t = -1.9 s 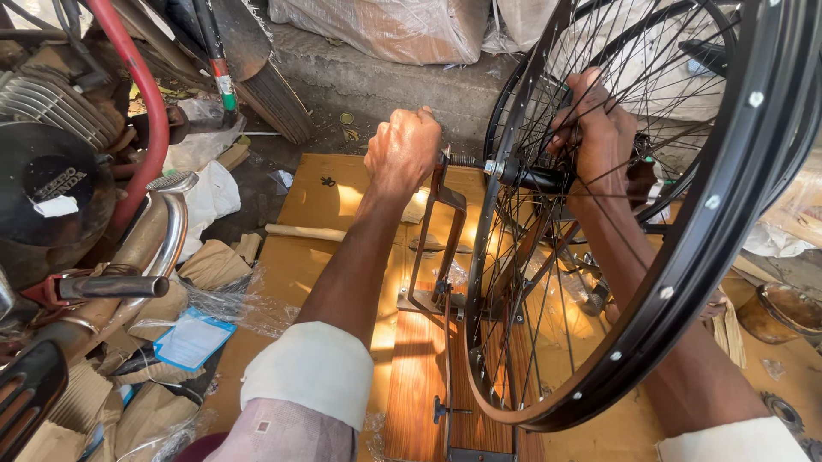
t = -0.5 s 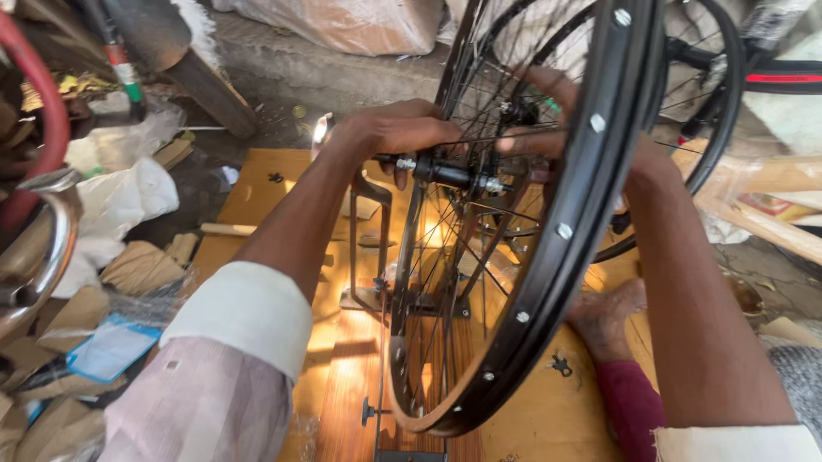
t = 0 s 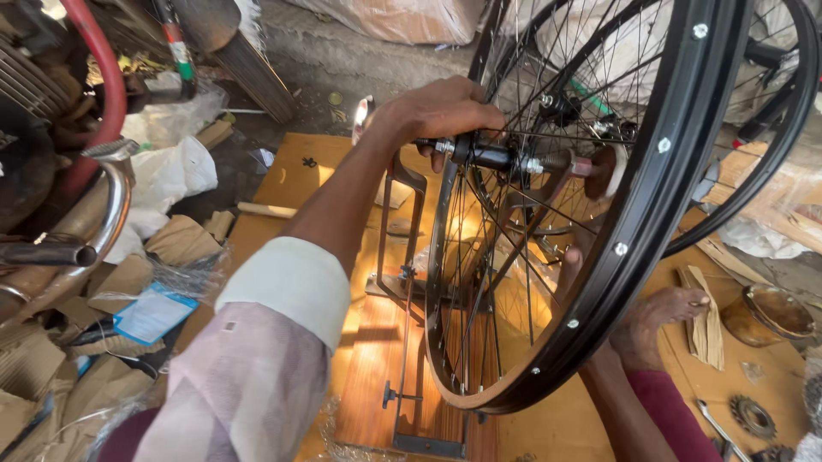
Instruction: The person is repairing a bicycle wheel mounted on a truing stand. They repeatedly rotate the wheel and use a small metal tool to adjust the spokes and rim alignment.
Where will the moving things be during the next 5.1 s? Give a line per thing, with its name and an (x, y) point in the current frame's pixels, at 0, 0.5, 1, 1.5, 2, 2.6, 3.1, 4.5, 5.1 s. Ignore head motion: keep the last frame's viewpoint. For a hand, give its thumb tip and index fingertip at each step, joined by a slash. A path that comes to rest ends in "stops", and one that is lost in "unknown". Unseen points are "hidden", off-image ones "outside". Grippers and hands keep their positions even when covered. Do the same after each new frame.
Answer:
black spoked bicycle wheel: (539, 173) (541, 171) (544, 178) (550, 175) (547, 178) (543, 179) (542, 174) (519, 169) (518, 165)
truing stand axle clamp knob: (604, 171) (611, 172) (604, 175) (606, 176) (606, 175) (604, 175) (608, 174) (614, 180) (623, 171)
left hand: (503, 125)/(482, 125) (498, 131)/(480, 128) (504, 130)/(483, 133) (499, 135)/(478, 127) (497, 130)/(476, 114) (497, 133)/(473, 129) (499, 131)/(476, 114) (488, 134)/(466, 110) (480, 132)/(462, 100)
right hand: (559, 267)/(565, 238) (552, 198)/(556, 195) (593, 138)/(599, 137) (602, 129)/(616, 119) (599, 199)/(619, 177) (595, 218)/(625, 189) (566, 257)/(602, 221) (666, 177)/(628, 168) (813, 125)/(700, 125)

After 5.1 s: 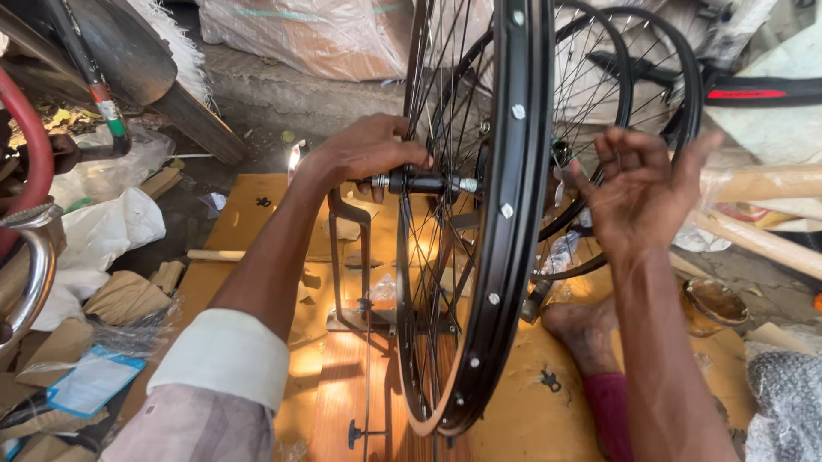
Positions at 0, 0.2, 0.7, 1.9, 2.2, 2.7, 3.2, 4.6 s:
black spoked bicycle wheel: (462, 190) (458, 187) (466, 190) (479, 195) (473, 191) (474, 194) (474, 193) (492, 194)
left hand: (422, 163)/(404, 133) (425, 166)/(410, 148) (430, 159)/(411, 138) (428, 155)/(418, 143) (431, 156)/(412, 122) (440, 157)/(417, 118) (429, 161)/(407, 121) (439, 160)/(416, 115)
right hand: (706, 138)/(616, 143) (603, 144)/(548, 164) (565, 187)/(563, 164) (555, 190)/(558, 153) (577, 167)/(558, 197) (568, 161)/(552, 203) (545, 159)/(537, 187) (519, 119)/(514, 141)

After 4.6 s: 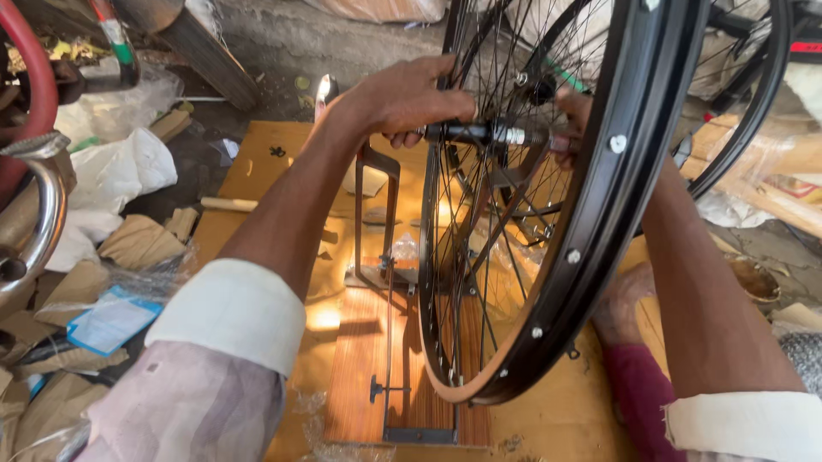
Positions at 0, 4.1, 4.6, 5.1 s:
black spoked bicycle wheel: (527, 151) (529, 240) stops
right hand: (565, 67)/(555, 93) (595, 146)/(578, 153) unknown

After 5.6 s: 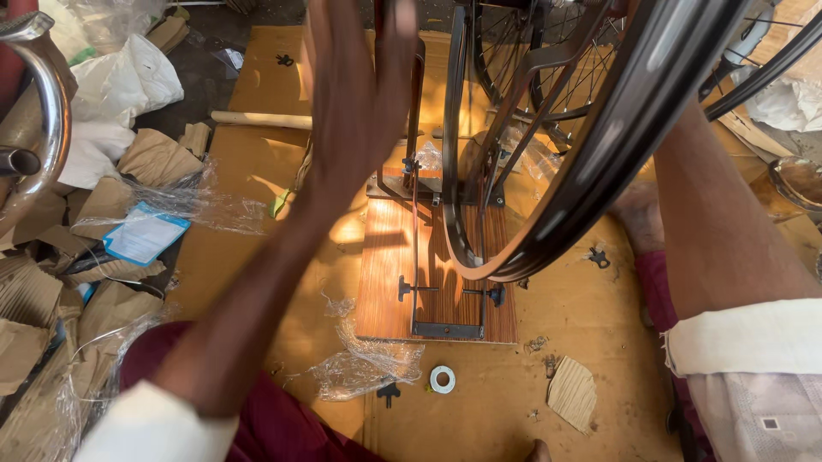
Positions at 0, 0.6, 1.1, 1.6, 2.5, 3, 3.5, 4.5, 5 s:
black spoked bicycle wheel: (565, 109) (568, 17) (567, 19) (565, 15) (573, 45) (568, 66) (613, 153) (563, 129) (589, 138)
truing stand gauge arm with thumbscrews: (448, 313) (448, 313) (448, 313) (448, 313) (448, 313) (448, 313) (448, 313) (487, 297) (480, 299)
left hand: (398, 28)/(372, 13) (506, 243)/(498, 191) (492, 262)/(491, 209) (495, 253)/(493, 200) (417, 2)/outside outside (583, 145)/(557, 157) (536, 231)/(519, 245) (597, 197)/(593, 157)
right hand: outside outside outside outside (550, 18)/(566, 13) (550, 19)/(571, 0) unknown

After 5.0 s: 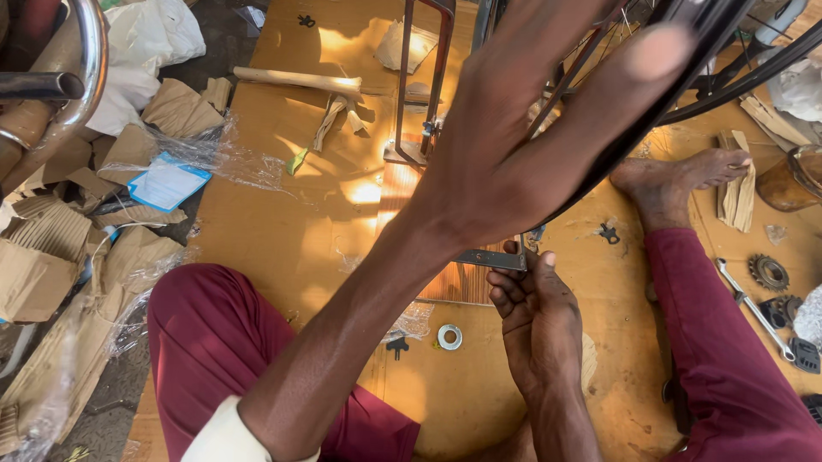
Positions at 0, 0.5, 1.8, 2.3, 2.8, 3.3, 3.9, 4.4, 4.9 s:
black spoked bicycle wheel: (616, 83) (595, 102) (570, 105) (555, 110) (555, 108) (539, 113) (542, 105) (534, 87) (515, 79)
round silver spoke wrench: (450, 336) (450, 336) (440, 344) (514, 286) (543, 271) (555, 261) (558, 252) (573, 231) (568, 224)
left hand: (623, 130)/(619, 102) (516, 132)/(506, 143) (528, 219)/(493, 193) (519, 210)/(495, 201) (505, 198)/(486, 185) (491, 225)/(483, 213) (466, 212)/(484, 195) (481, 236)/(481, 210) (466, 240)/(464, 193)
right hand: (554, 255)/(511, 248) (558, 257)/(512, 250) (442, 357)/(442, 330) (499, 304)/(515, 278) (520, 289)/(559, 257) (530, 284)/(575, 248) (531, 278)/(574, 237) (547, 259)/(585, 213) (550, 251)/(576, 207)

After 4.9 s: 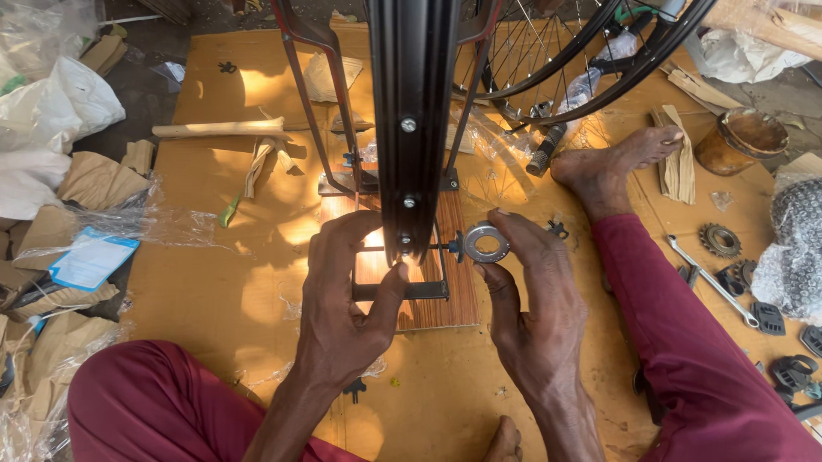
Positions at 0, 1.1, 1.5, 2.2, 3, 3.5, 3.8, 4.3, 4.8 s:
black spoked bicycle wheel: (414, 103) (460, 2) outside outside outside outside outside outside outside
round silver spoke wrench: (485, 243) hidden hidden outside outside outside outside outside hidden
left hand: (399, 270)/(387, 224) (460, 21)/outside outside outside outside (458, 161)/(439, 117) (483, 35)/outside outside outside
right hand: (487, 266)/(499, 220) (458, 36)/outside outside outside (430, 17)/outside outside outside outside outside

